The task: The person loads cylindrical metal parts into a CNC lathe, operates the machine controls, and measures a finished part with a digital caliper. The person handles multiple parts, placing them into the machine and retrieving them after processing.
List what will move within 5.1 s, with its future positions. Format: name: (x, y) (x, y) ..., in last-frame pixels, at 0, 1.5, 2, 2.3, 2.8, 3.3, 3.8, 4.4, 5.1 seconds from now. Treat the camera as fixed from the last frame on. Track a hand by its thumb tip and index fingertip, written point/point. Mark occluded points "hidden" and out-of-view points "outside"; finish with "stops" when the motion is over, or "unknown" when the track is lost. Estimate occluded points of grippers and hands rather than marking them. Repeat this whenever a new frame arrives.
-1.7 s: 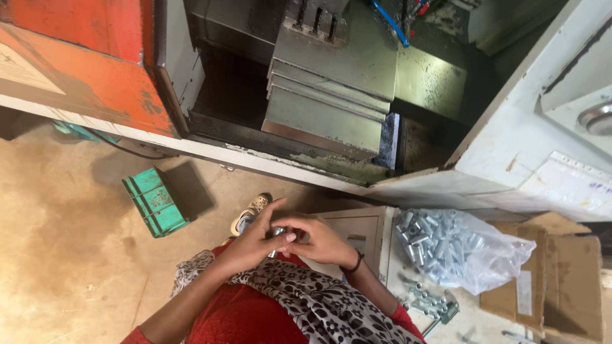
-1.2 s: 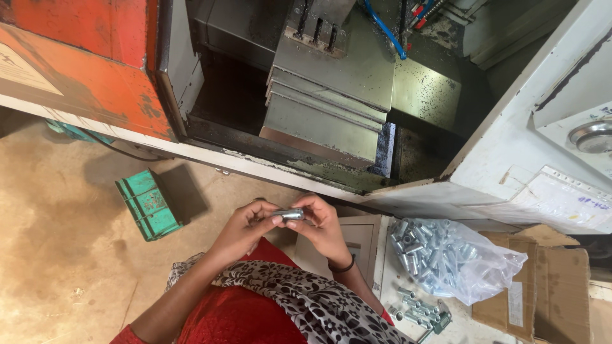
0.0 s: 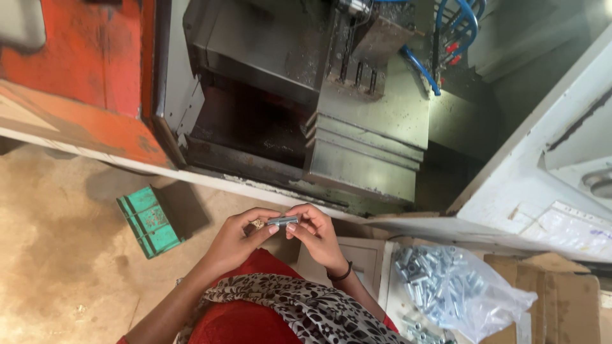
silver metal sleeve: (283, 221) outside outside outside outside outside hidden hidden hidden
silver metal sleeve: hidden outside hidden hidden hidden hidden (357, 84) (510, 198) (459, 261)
silver metal sleeve: hidden hidden hidden hidden hidden hidden hidden (248, 226) (284, 257)
left hand: (274, 231)/(278, 217) (288, 52)/(301, 41) (290, 58)/(303, 45) (295, 59)/(305, 48) (305, 70)/(310, 62) (300, 66)/(308, 56) (302, 37)/(324, 33) (259, 223)/(264, 213) (291, 257)/(296, 250)
right hand: (291, 226)/(288, 216) outside outside outside outside outside (369, 91)/(366, 82) (538, 194)/(577, 191) (400, 280)/(403, 276)

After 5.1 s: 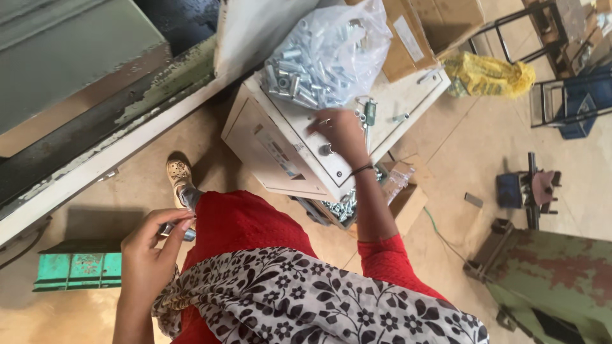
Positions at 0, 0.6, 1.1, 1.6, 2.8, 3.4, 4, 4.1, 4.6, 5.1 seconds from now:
silver metal sleeve: (354, 52) (351, 110) hidden hidden hidden hidden hidden hidden hidden hidden
silver metal sleeve: (179, 231) (197, 235) (166, 260) (134, 325) outside outside hidden hidden hidden hidden
left hand: (186, 223)/(185, 212) (206, 227)/(201, 213) (204, 219)/(188, 195) outside outside outside outside outside unknown
right hand: (312, 126)/(312, 118) (351, 113)/(348, 107) (249, 200)/(232, 183) (188, 256)/(173, 246) (170, 262)/(155, 253) (166, 257)/(155, 248) outside outside outside outside

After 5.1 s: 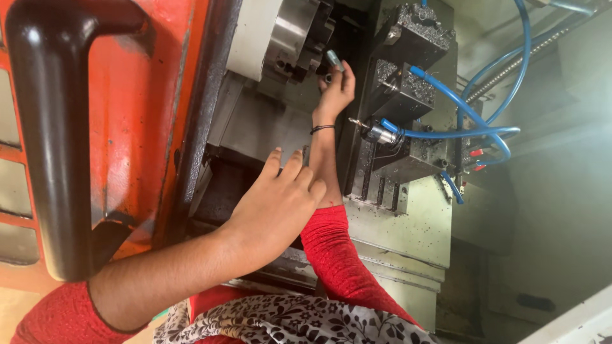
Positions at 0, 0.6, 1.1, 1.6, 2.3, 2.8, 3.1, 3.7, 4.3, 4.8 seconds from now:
silver metal sleeve: (327, 78) hidden hidden hidden hidden (320, 107) (365, 231) outside outside outside
silver metal sleeve: (335, 60) (325, 57) (321, 52) (320, 49) (325, 54) (330, 61) (330, 61) hidden hidden hidden
left hand: (294, 206)/(302, 191) (301, 204)/(305, 188) (303, 207)/(308, 189) (299, 209)/(307, 190) (298, 213)/(304, 193) (299, 209)/(307, 189) (325, 172)/(357, 141) (311, 336)/(316, 319) outside outside
right hand: (339, 70)/(344, 63) (333, 66)/(337, 55) (335, 56)/(334, 47) (334, 50)/(325, 64) (326, 60)/(328, 53) (321, 89)/(326, 75) (345, 185)/(342, 172) outside outside outside

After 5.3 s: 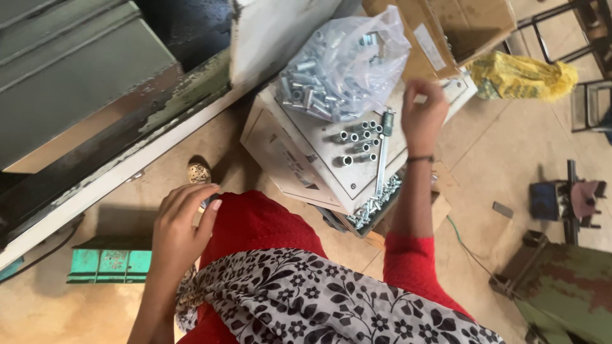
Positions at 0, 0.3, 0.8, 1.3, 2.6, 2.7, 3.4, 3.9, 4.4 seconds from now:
handful of silver metal sleeves: hidden hidden hidden hidden hidden hidden hidden (262, 172) (148, 226)
left hand: (217, 201)/(215, 189) (213, 210)/(209, 196) (206, 211)/(202, 198) (216, 200)/(212, 190) (211, 194)/(206, 183) (210, 194)/(205, 183) (191, 202)/(186, 190) (192, 179)/(213, 149) (139, 209)/(152, 184)
right hand: (408, 89)/(408, 85) (368, 44)/(367, 34) (374, 27)/(384, 14) (375, 21)/(382, 17) (377, 13)/(380, 9) (377, 13)/(379, 9) (423, 16)/(428, 13) (277, 173)/(260, 153) (142, 235)/(111, 230)

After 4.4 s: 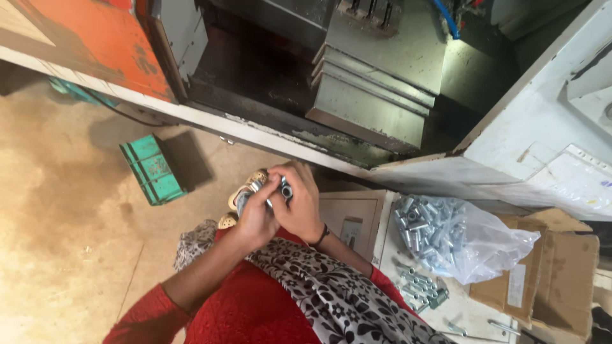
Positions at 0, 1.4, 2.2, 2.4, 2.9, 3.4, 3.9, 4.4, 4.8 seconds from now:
handful of silver metal sleeves: (273, 190) (245, 77) outside outside outside outside outside outside outside
silver metal sleeve: hidden (321, 2) outside outside outside outside outside outside outside
left hand: (273, 177)/(288, 173) (241, 44)/(271, 68) outside outside outside outside outside outside outside
right hand: (276, 190)/(272, 172) (326, 69)/(324, 49) outside outside outside outside outside outside outside

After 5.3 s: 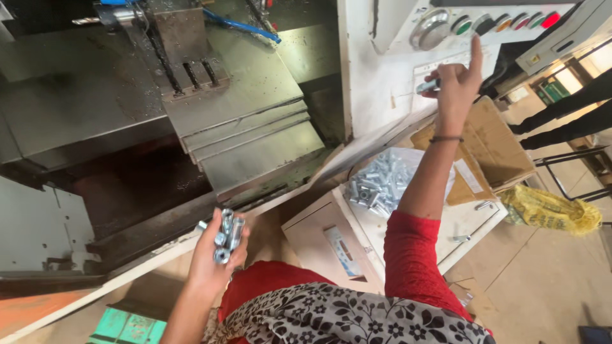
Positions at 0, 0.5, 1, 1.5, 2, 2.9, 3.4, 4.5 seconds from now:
silver metal sleeve: (427, 86) (400, 155) (420, 212) hidden hidden hidden hidden hidden
handful of silver metal sleeves: (225, 236) (246, 279) (282, 276) (276, 286) (255, 301) outside outside (142, 325)
silver metal sleeve: hidden hidden hidden hidden hidden (249, 326) (243, 319) (206, 252)
left hand: (215, 214)/(239, 219) (234, 260)/(259, 261) (274, 254)/(294, 259) (268, 266)/(289, 269) (248, 283)/(269, 281) (235, 340)/(245, 328) (229, 332)/(231, 322) (135, 306)/(151, 286)
right hand: (441, 69)/(473, 36) (396, 162)/(395, 146) (410, 216)/(411, 209) (400, 215)/(404, 210) (397, 223)/(404, 220) (252, 333)/(239, 329) (250, 321)/(239, 317) (216, 248)/(206, 242)

